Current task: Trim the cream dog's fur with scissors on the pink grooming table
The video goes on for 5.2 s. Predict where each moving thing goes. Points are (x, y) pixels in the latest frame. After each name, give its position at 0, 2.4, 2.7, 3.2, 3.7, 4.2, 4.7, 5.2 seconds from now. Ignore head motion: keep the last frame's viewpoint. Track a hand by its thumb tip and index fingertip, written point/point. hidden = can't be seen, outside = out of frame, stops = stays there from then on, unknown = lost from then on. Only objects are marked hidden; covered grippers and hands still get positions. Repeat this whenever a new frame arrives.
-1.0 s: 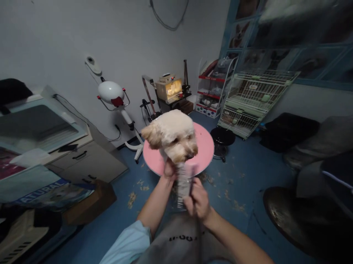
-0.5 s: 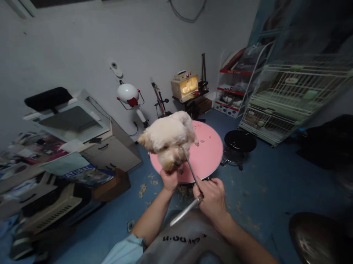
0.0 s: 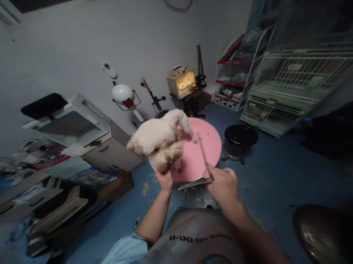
silver grooming scissors: (197, 183) (167, 181) (155, 175) (155, 171) (159, 165) (154, 166) (150, 170) (152, 171)
purple grooming comb: (203, 154) (192, 167) stops
cream dog: (164, 139) (150, 140) (149, 139) (147, 139) (146, 137) (146, 137) stops
left hand: (172, 163)/(168, 159) (139, 161)/(147, 171) (138, 161)/(144, 175) (138, 160)/(145, 174) (140, 155)/(146, 170) (138, 156)/(143, 170) (136, 159)/(141, 173) (136, 163)/(141, 177)
right hand: (208, 171)/(204, 170) (169, 174)/(167, 168) (154, 178)/(153, 172) (153, 172)/(152, 166) (159, 158)/(159, 155) (154, 163)/(155, 158) (147, 173)/(145, 169) (152, 176)/(148, 171)

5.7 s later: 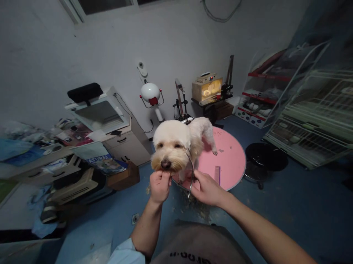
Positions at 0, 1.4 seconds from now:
silver grooming scissors: (192, 174) (199, 170)
right hand: (193, 184)/(191, 182) (212, 184)/(203, 183)

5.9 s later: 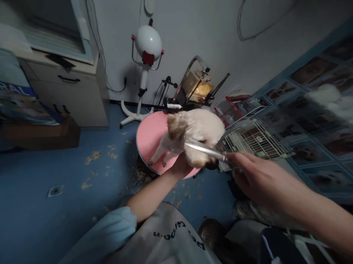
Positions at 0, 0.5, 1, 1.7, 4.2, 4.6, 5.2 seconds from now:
silver grooming scissors: (212, 153) (194, 196) (203, 200) (208, 182) (183, 171) (178, 164) (188, 164)
cream dog: hidden (186, 133) (186, 135) (185, 133) (193, 132) (188, 131) (189, 136)
right hand: (239, 172)/(227, 166) (193, 216)/(203, 214) (224, 227)/(197, 207) (224, 208)/(200, 190) (180, 178)/(183, 181) (181, 166)/(180, 165) (182, 167)/(179, 171)

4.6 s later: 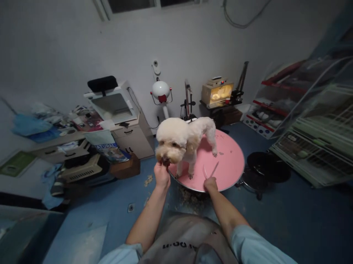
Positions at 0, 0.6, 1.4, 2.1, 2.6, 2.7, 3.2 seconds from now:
silver grooming scissors: (206, 176) (201, 171) (198, 173) (196, 165) (192, 165) (194, 153) (220, 141)
cream dog: (182, 139) (184, 143) (187, 143) (188, 141) (181, 141) (180, 140) (197, 137)
left hand: (167, 159)/(167, 157) (172, 161)/(167, 156) (168, 159)/(163, 157) (164, 157)/(161, 157) (158, 158)/(154, 157) (157, 163)/(151, 164) (195, 146)/(196, 148)
right hand: (208, 178)/(209, 176) (193, 174)/(192, 178) (190, 175)/(189, 178) (187, 158)/(185, 164) (182, 163)/(178, 165) (188, 151)/(182, 158) (209, 143)/(209, 152)

